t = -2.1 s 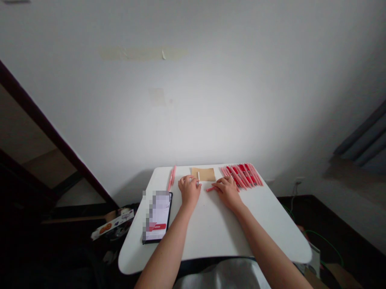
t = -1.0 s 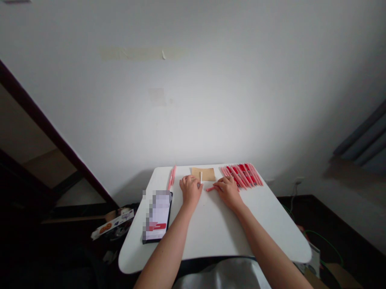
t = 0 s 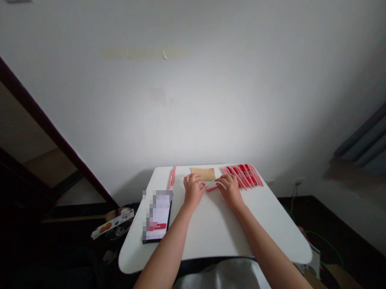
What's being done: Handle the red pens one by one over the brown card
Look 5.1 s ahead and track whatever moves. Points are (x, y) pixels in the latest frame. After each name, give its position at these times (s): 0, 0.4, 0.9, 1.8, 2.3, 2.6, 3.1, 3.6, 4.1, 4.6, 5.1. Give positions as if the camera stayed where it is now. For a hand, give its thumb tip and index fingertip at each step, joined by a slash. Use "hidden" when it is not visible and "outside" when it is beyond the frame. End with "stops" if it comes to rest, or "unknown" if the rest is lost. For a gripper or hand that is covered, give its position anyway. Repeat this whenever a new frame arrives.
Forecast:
left hand: (205, 185)/(205, 186) (208, 186)/(208, 186) (207, 186)/(207, 184) (203, 185)/(201, 182) (199, 185)/(198, 184) (199, 186)/(198, 186) (200, 185)/(200, 185) (202, 182)/(203, 182) stops

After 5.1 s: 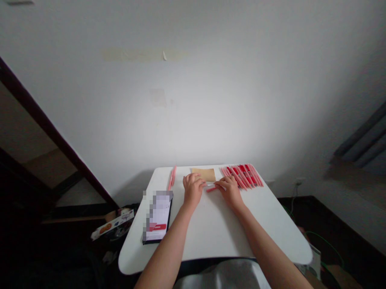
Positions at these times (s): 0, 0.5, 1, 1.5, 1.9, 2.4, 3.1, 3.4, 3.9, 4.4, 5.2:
pink pen grip section: hidden hidden hidden hidden hidden (196, 182) (202, 182) (202, 182) (204, 183) stops
left hand: (205, 184)/(205, 183) (205, 185)/(206, 183) (203, 184)/(202, 180) (196, 184)/(193, 184) (195, 182)/(194, 184) (196, 182)/(195, 184) (204, 181)/(202, 182) (204, 182)/(203, 182) (205, 185)/(206, 185) stops

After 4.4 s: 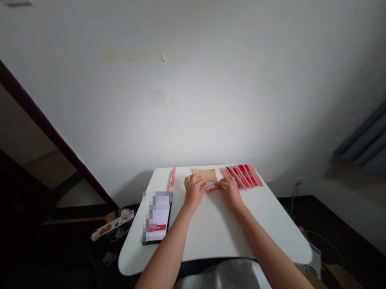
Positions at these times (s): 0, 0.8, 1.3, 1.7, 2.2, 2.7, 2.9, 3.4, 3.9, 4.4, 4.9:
pink-red pen barrel: (212, 189) (212, 189) (212, 189) (212, 189) (212, 189) (212, 189) (213, 189) (214, 187) (219, 181) (225, 179) (220, 180)
pink pen grip section: (206, 184) (206, 184) (205, 184) (205, 184) (204, 183) (202, 181) stops
left hand: (208, 185)/(207, 184) (206, 185)/(206, 184) (205, 185)/(205, 184) (206, 186)/(206, 185) (205, 184)/(205, 183) (200, 181)/(200, 181) stops
right hand: (217, 184)/(214, 185) (217, 185)/(215, 183) (219, 183)/(217, 184) (218, 184)/(216, 185) (219, 182)/(216, 182) (219, 184)/(218, 181) (218, 186)/(216, 184) (218, 185)/(216, 185) (223, 179)/(221, 179) (227, 178)/(226, 177) (224, 179)/(222, 179)

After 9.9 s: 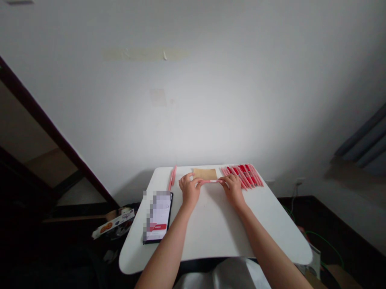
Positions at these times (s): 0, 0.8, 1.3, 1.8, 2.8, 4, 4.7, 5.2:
pink-red pen barrel: (215, 181) (215, 181) (215, 181) (215, 181) (215, 181) (215, 181) (221, 180) (236, 178)
pink pen grip section: (202, 182) (202, 182) (202, 181) (202, 182) (202, 183) (203, 184) (208, 185) (226, 185)
right hand: (220, 181)/(219, 180) (221, 181)/(219, 181) (221, 181)/(219, 178) (221, 181)/(220, 177) (220, 181)/(219, 176) (221, 180)/(219, 178) (223, 178)/(222, 177) (244, 171)/(235, 174)

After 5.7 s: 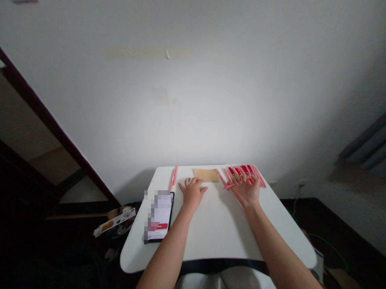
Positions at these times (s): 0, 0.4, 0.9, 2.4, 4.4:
brown card: (206, 175) (206, 175) (206, 175) (206, 177) (211, 184)
right hand: (253, 173)/(245, 184) (252, 173)/(244, 183) (251, 172)/(243, 181) (240, 172)/(236, 171) unknown

